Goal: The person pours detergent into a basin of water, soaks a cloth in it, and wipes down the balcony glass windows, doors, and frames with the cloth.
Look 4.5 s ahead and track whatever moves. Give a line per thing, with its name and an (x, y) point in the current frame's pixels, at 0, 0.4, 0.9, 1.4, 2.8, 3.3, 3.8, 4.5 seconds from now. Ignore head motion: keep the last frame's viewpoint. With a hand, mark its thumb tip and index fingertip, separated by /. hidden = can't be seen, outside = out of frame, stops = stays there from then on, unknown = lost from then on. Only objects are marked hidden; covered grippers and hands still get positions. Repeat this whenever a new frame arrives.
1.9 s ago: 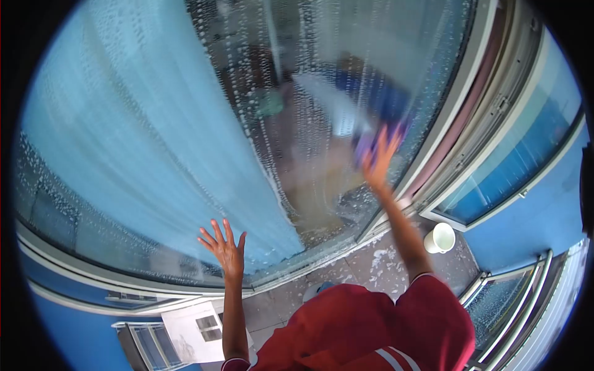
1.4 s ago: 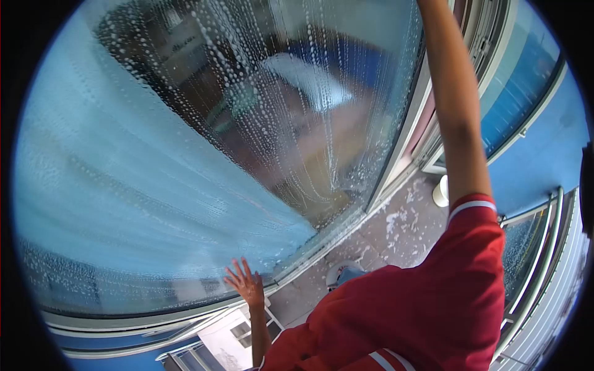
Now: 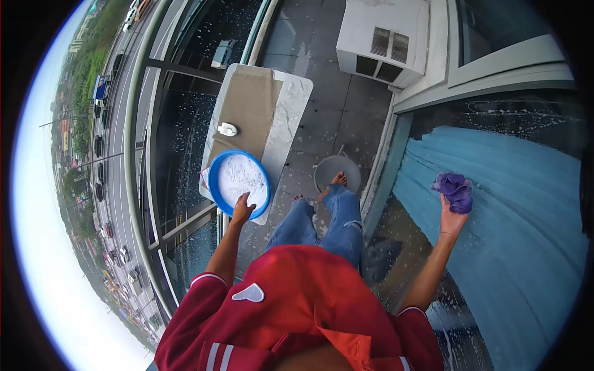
purple cloth: (454, 191) (378, 130) (240, 181) (246, 184) outside (371, 303) (433, 350) (513, 354)
left hand: (255, 206)/(248, 192) (249, 187)/(243, 173) (232, 186)/(228, 177) (246, 182)/(249, 177) (328, 239)/(332, 235) (300, 230)/(304, 227) (324, 226)/(327, 222) (332, 187)/(334, 181)
right hand: (467, 196)/(465, 181) (391, 133)/(383, 123) (246, 183)/(233, 177) (246, 194)/(247, 184) outside (370, 300)/(378, 297) (439, 282)/(456, 287) unknown

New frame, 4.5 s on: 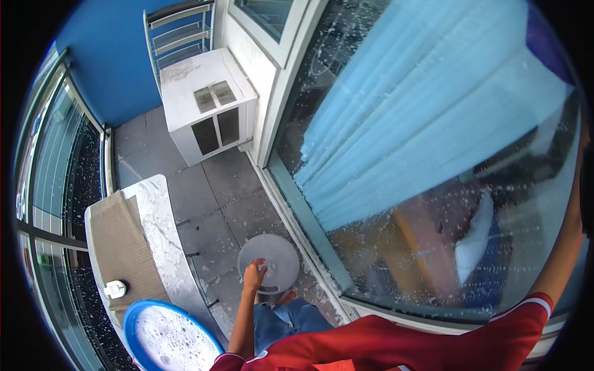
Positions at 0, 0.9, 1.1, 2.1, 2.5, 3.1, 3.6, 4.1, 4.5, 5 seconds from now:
purple cloth: hidden (460, 20) (393, 106) (297, 218) (278, 165) (373, 281) (295, 156) (356, 258) (312, 163) (529, 267)
round gray folding stool: (268, 263) (259, 254) (247, 247) (242, 234) (240, 239) (239, 245) stops
left hand: (267, 267)/(263, 260) (241, 254)/(233, 254) (226, 246)/(218, 247) (247, 237)/(221, 222) (247, 238)/(220, 226) (247, 240)/(219, 227) (248, 244)/(223, 229) (255, 260)/(229, 246) (256, 261)/(229, 246) (253, 289)/(239, 274)

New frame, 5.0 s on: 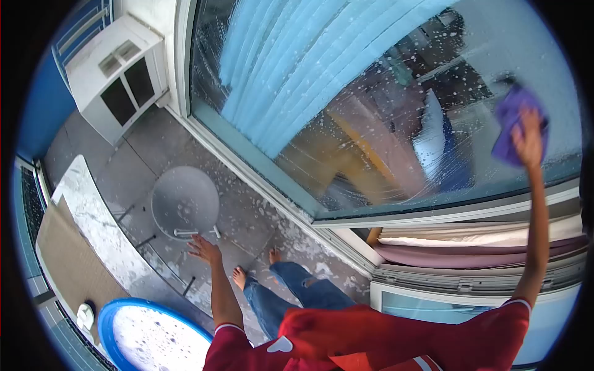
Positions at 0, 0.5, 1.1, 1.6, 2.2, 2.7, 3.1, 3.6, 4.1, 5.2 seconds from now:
purple cloth: (520, 125) (354, 175) (410, 104) (397, 212) (320, 300) (301, 317) (331, 312) (348, 278) (325, 305) (381, 354)
round gray folding stool: (185, 202) (201, 233) (237, 276) (237, 282) stops
left hand: (214, 246)/(193, 235) (224, 262)/(218, 257) (257, 301)/(252, 297) (284, 308)/(275, 298) (320, 297)/(321, 292) (308, 315)/(297, 309) (332, 321)/(332, 310) (348, 280)/(345, 267) (334, 294)/(326, 293) (378, 359)/(368, 355)
right hand: (517, 125)/(521, 106) (348, 181)/(342, 171) (451, 108)/(457, 96) (384, 215)/(385, 207) (386, 351)/(389, 348) (464, 368)/outside outside (463, 370)/(461, 370) (461, 367)/(461, 370) (367, 361)/(367, 344)

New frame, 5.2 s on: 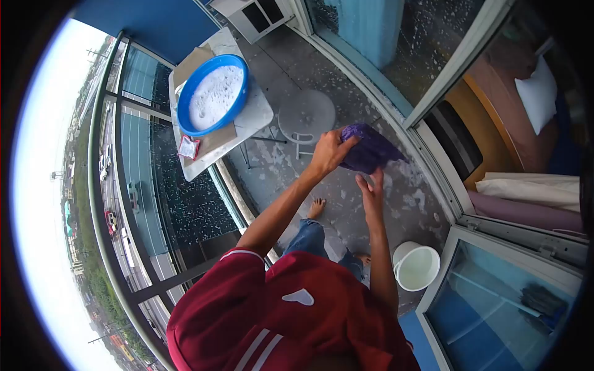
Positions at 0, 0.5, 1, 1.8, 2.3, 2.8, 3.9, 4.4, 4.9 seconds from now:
purple cloth: (369, 149) (217, 91) (230, 88) hidden (512, 323) hidden hidden hidden hidden
left hand: (355, 137)/(350, 134) (232, 112)/(228, 96) (240, 59)/(237, 68) unknown
right hand: (358, 176)/(372, 161) (351, 176)/(355, 172) (359, 185)/(361, 181) unknown

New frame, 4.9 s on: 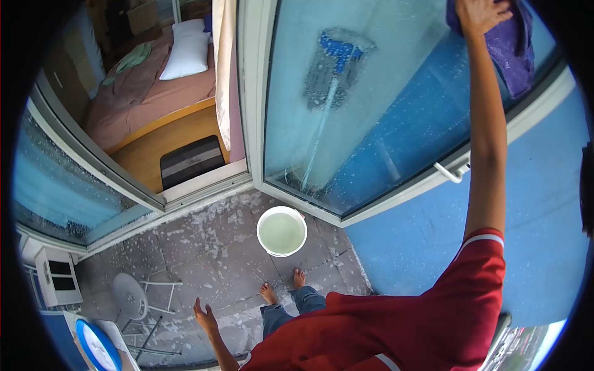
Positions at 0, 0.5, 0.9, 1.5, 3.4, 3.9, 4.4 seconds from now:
purple cloth: (501, 37) (326, 126) (289, 73) (284, 193) (347, 58) (286, 152) (229, 72)
left hand: (208, 306)/(198, 297) (232, 315)/(227, 310) (244, 313)/(239, 309) (307, 328)/(303, 329) (283, 337)/(279, 335) (270, 334)/(267, 333) (232, 309)/(231, 309)
right hand: outside (330, 125)/(321, 114) (268, 81)/(267, 63) (291, 197)/(290, 194) (319, 65)/(323, 46) (290, 154)/(287, 150) (234, 90)/(232, 82)

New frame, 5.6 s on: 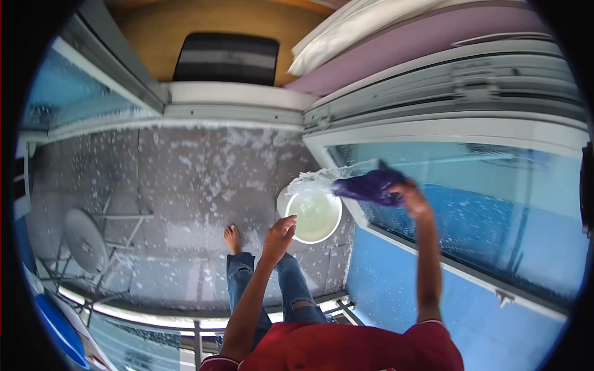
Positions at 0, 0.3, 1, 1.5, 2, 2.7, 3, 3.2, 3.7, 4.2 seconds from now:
purple cloth: (373, 186) (573, 122) (489, 85) (466, 98) (331, 124) (306, 133) (301, 134) (302, 137) (310, 135) (513, 80)
left hand: (292, 227)/(293, 217) (260, 218)/(262, 206) (91, 170)/(95, 165) (124, 142)/(127, 139) (117, 215)/(117, 214) (134, 208)/(133, 208) (147, 197)/(144, 200) (152, 187)/(150, 190) (133, 193)/(132, 193) (174, 157)/(177, 156)

